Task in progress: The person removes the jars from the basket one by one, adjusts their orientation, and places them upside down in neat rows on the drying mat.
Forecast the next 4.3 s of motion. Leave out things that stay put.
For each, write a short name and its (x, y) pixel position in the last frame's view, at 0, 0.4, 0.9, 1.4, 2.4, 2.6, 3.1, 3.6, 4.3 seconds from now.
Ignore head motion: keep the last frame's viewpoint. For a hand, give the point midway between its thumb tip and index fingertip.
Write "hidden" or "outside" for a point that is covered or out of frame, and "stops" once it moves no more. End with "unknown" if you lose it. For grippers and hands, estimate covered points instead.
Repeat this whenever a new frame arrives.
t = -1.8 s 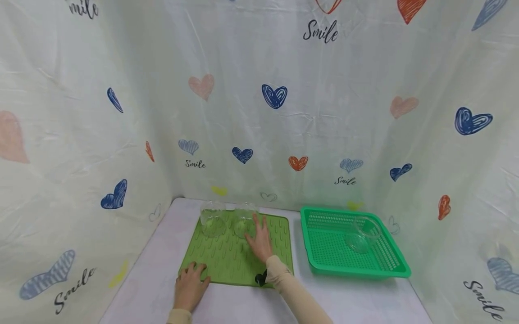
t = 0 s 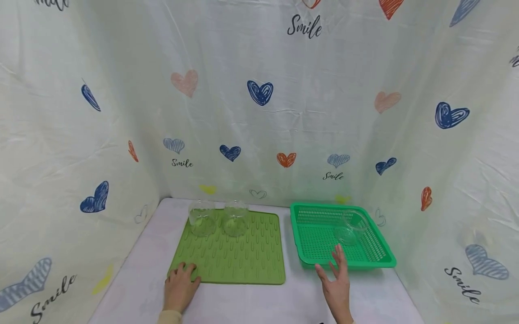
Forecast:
clear plastic jar: (349, 229) (349, 229) (349, 229) (349, 229) (350, 229) (350, 229) (347, 230) (333, 229) (300, 242)
left hand: (193, 276) (193, 276) (192, 276) (192, 277) (193, 276) (193, 277) (192, 277) (199, 265) (264, 236)
right hand: (328, 257) (354, 251) (360, 235) (354, 232) (358, 226) (358, 226) (351, 223) (333, 225) (295, 245)

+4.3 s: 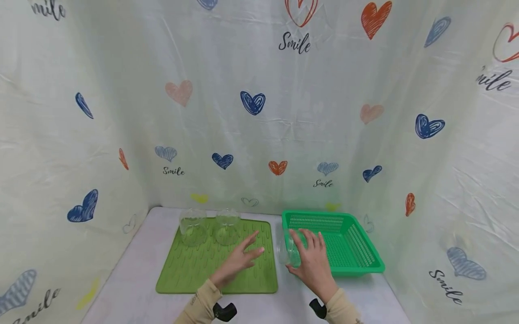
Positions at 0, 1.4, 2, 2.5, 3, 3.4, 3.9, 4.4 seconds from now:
clear plastic jar: (293, 248) (277, 258) (270, 256) (271, 258) (270, 257) (274, 252) (274, 241) hidden
left hand: (257, 243) (260, 249) (250, 248) (251, 250) (237, 250) (187, 274) (180, 292) unknown
right hand: (287, 251) (270, 265) (288, 244) (284, 249) (285, 248) (289, 244) (286, 233) unknown

